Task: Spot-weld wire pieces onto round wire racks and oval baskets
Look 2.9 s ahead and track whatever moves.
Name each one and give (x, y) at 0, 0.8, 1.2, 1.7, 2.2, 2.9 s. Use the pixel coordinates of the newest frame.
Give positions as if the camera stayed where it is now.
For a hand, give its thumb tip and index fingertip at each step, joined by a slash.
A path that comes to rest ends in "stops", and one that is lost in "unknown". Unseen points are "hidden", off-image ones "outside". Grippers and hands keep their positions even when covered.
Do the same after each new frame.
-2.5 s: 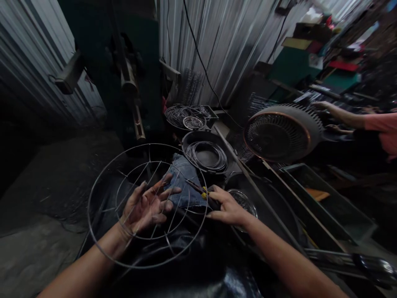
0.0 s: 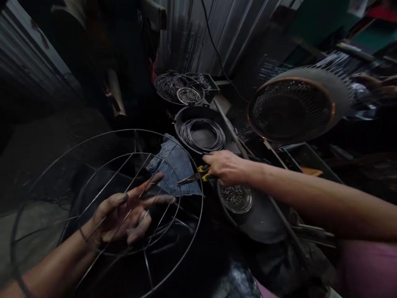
round wire rack: (121, 211) (112, 199) (112, 200) (103, 202) (98, 206) (89, 208)
yellow-handled needle-nose pliers: (200, 175) (194, 186) (187, 165) (189, 186) (182, 173) (179, 172)
left hand: (128, 194)/(161, 176) (121, 189)/(154, 172) (122, 189)/(149, 171) (118, 190)/(148, 173) (112, 193)/(140, 172) (108, 196)/(135, 172)
right hand: (216, 174)/(215, 174) (203, 191)/(206, 191) (201, 163)/(202, 163) (201, 191)/(201, 192) (195, 171)/(197, 173) (191, 176)/(192, 176)

